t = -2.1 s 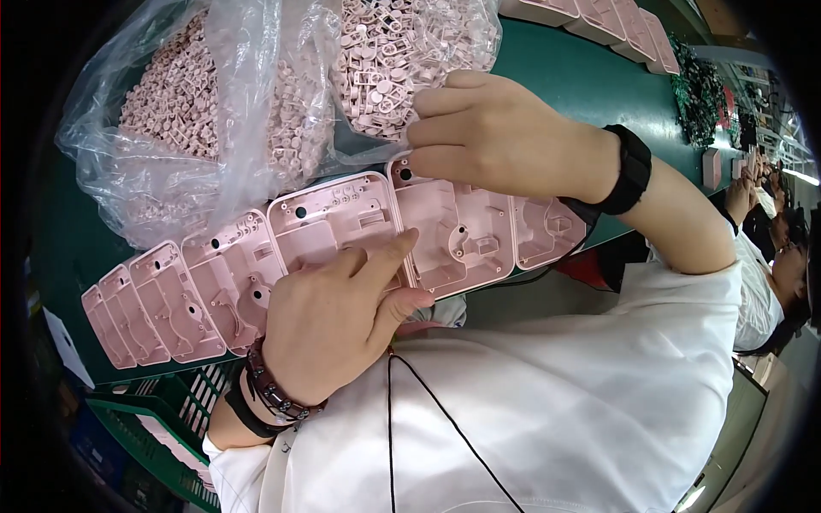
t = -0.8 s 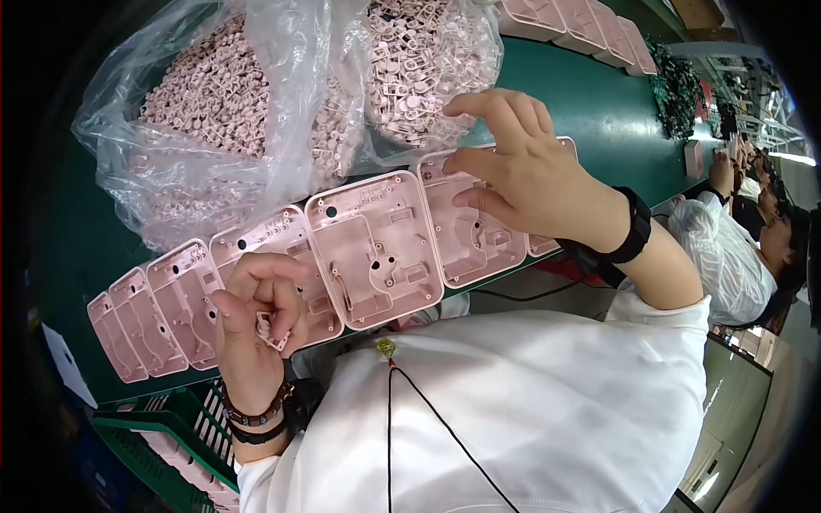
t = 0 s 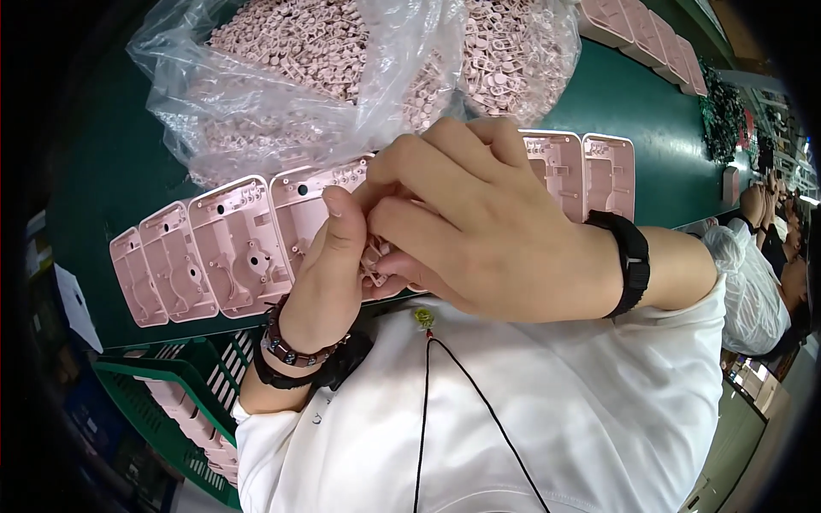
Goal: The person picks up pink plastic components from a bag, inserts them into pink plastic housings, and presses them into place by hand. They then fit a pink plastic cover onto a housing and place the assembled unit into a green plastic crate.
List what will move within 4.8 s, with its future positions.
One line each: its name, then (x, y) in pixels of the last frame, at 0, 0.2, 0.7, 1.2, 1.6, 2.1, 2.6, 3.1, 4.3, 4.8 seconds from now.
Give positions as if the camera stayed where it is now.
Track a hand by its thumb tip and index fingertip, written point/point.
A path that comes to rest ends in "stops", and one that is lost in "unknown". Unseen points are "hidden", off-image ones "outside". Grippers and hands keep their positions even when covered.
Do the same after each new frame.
handful of small pink plastic buttons: (375, 260) (377, 266) (433, 301) (384, 293) (341, 285) (286, 275) (311, 287) hidden (219, 301) (218, 305)
left hand: (334, 177)/(427, 191) (320, 187)/(417, 180) (421, 289)/(424, 296) (405, 270)/(396, 230) (407, 286)/(402, 235) (183, 256)/(303, 156) (324, 294)/(306, 268) (307, 255)/(283, 230) (214, 311)/(216, 228) (170, 324)/(211, 223)
right hand: (405, 259)/(402, 232) (398, 241)/(399, 221) (445, 294)/(446, 280) (435, 167)/(429, 159) (443, 172)/(441, 166) (332, 283)/(309, 258) (339, 289)/(318, 275) (323, 171)/(319, 163) (340, 200)/(337, 191) (337, 201)/(327, 190)

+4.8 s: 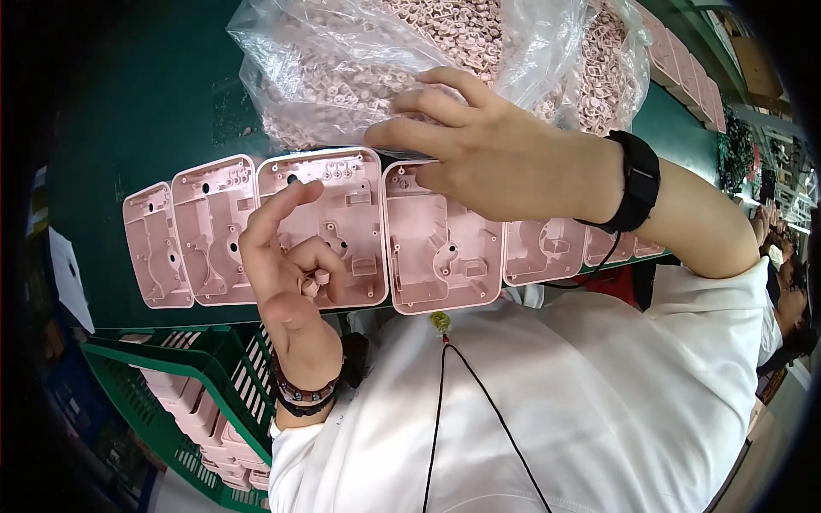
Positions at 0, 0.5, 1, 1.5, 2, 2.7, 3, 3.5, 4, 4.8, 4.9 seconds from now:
handful of small pink plastic buttons: (316, 282) (319, 290) (322, 297) hidden hidden hidden hidden hidden hidden (140, 296) (153, 285)
left hand: (258, 303)/(297, 182) (202, 237)/(312, 167) (244, 264)/(340, 218) (272, 242)/(250, 234) (263, 242)/(244, 234) (178, 238)/(227, 181) (221, 265)/(263, 228) (197, 272)/(228, 249) (205, 248)/(185, 235) (110, 338)/(125, 260) (102, 350)/(116, 258)
right hand: (442, 185)/(431, 172) (348, 273)/(338, 256) (314, 272)/(312, 250) (308, 165)/(296, 155) (323, 171)/(318, 172) (263, 280)/(247, 267) (286, 278)/(251, 261) (222, 279)/(203, 258) (203, 175)/(199, 171) (158, 195)/(155, 200) (161, 249)/(158, 250)

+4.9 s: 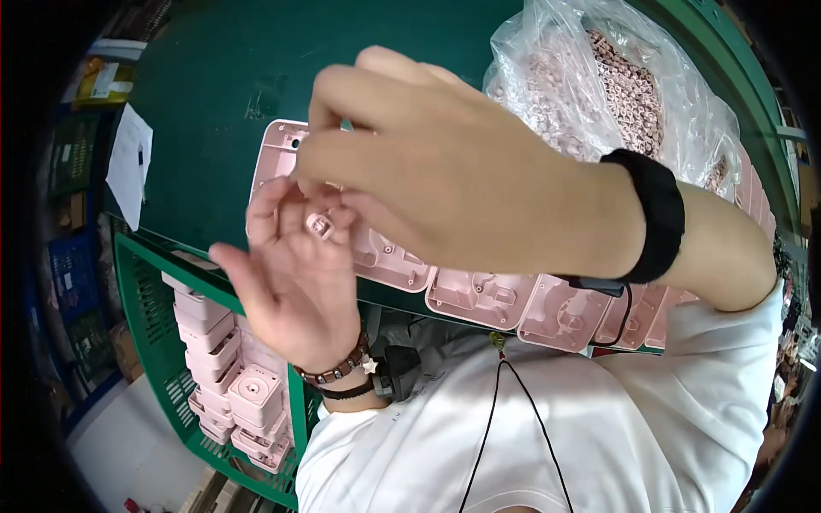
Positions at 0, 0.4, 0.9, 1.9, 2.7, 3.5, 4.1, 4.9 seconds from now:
pink plastic housing: (278, 154) (278, 154) (278, 154) (302, 191) (366, 196) (366, 196) (366, 196) (294, 191)
pink plastic housing: (389, 260) (389, 260) (389, 260) (389, 260) (389, 260) (389, 260) (389, 260) (371, 210)
pink plastic housing: (480, 295) (480, 295) (480, 295) (480, 295) (480, 295) (480, 295) (480, 295) (411, 233)
pink plastic housing: (562, 314) (562, 314) (562, 314) (562, 314) (562, 314) (572, 265) (677, 269) (725, 245)
pink plastic housing: (631, 317) (631, 317) (631, 317) (631, 317) (631, 317) (626, 289) (707, 296) (737, 262)
pink plastic housing: (670, 310) (670, 310) (670, 310) (670, 310) (670, 310) (668, 299) (736, 303) (747, 276)
pink plastic housing: (696, 314) (696, 314) (696, 314) (696, 314) (696, 314) (696, 309) (745, 318) (753, 287)
left hand: (202, 264)/(276, 175) (162, 220)/(317, 93) (84, 138)/(125, 88) (251, 187)/(257, 154) (245, 236)/(235, 160) (573, 334)/(598, 284) (670, 329)/(695, 318) (289, 161)/(253, 129)
right hand: (363, 197)/(351, 196) (364, 199)/(341, 175) (94, 78)/(125, 25) (300, 127)/(296, 132) (728, 380)/(739, 353) (655, 314)/(681, 297) (713, 296)/(733, 292) (596, 339)/(606, 300)

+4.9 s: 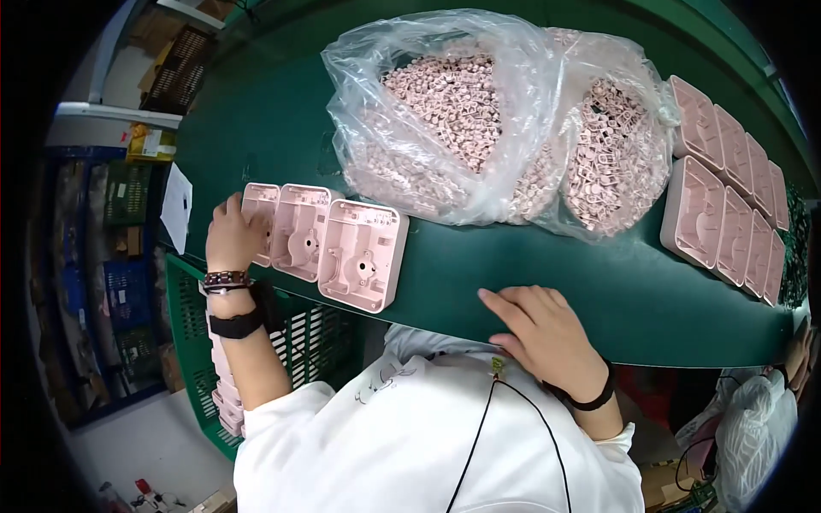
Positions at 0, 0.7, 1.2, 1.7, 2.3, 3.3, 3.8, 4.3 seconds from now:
pink plastic housing: (260, 221) (286, 239) (546, 289) (681, 295) (703, 315) stops
pink plastic housing: (304, 231) (341, 245) (621, 303) (722, 314) hidden hidden hidden hidden
pink plastic housing: (363, 254) (415, 266) (671, 313) (748, 325) hidden hidden hidden hidden
left hand: (257, 203)/(238, 185) (279, 234)/(265, 221) (504, 317)/(519, 277) (673, 345)/(679, 292) (251, 354)/(245, 321) (268, 379)/(251, 395) (271, 374)/(251, 387) (264, 374)/(242, 380)
right hand: (501, 341)/(493, 294) (429, 310)/(437, 261) (677, 331)/(702, 320) (755, 329)/(756, 329) (565, 269)/(557, 261) (260, 344)/(243, 350) (270, 339)/(254, 344) (297, 335)/(286, 340)

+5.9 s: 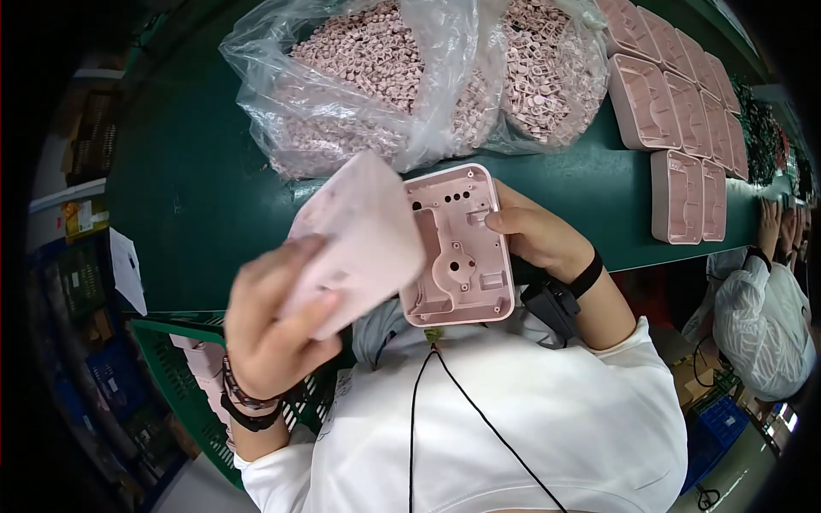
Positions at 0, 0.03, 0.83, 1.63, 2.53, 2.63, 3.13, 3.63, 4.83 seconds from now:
pink plastic housing: (455, 246) (455, 247) (580, 222) hidden hidden hidden hidden (593, 199) (593, 199)
pink plastic housing: (355, 244) (320, 245) (493, 241) (506, 222) stops
pink plastic housing: hidden hidden hidden (274, 448) (290, 427) (286, 418) (218, 416) (377, 294) (432, 210)
pink plastic housing: hidden hidden hidden (277, 469) (305, 445) (303, 442) (176, 424) (269, 281) (303, 253)
left hand: (332, 312)/(341, 284) (303, 296)/(303, 259) (462, 191)/(464, 176) (226, 452)/(222, 454) (273, 432)/(275, 432) (272, 430)/(273, 428) (206, 446)/(189, 435) (254, 363)/(231, 299) (359, 247)/(344, 201)
right hand: (479, 217)/(444, 178) (487, 216)/(455, 175) (605, 196)/(608, 177) (462, 201)/(434, 164) (369, 262)/(356, 238) (361, 266)/(348, 243) (335, 332)/(294, 309) (416, 257)/(387, 212) (462, 291)/(437, 254)

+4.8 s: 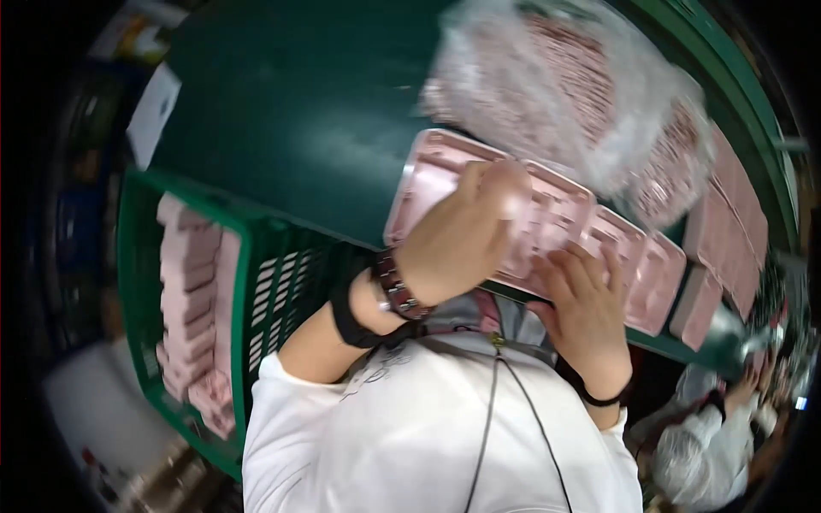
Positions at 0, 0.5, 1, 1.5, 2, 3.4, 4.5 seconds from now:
pink plastic housing: (436, 186) (462, 207) (461, 194) stops
pink plastic housing: hidden (213, 382) (220, 377) (169, 392) (376, 86) (353, 166) (408, 189)
pink plastic housing: hidden (197, 395) (176, 379) (147, 352) (230, 93) (305, 112) (311, 107)
left hand: (500, 216)/(518, 169) (150, 368)/(139, 366) (215, 370)/(194, 376) (148, 379)/(126, 362) (237, 118)/(216, 58) (305, 198)/(313, 127) (580, 95)/(585, 62)
right hand: (543, 305)/(546, 263) (450, 286)/(427, 253) (372, 292)/(349, 273) (383, 320)/(352, 306) (446, 77)/(432, 23) (638, 308)/(662, 293) (604, 340)/(649, 315)

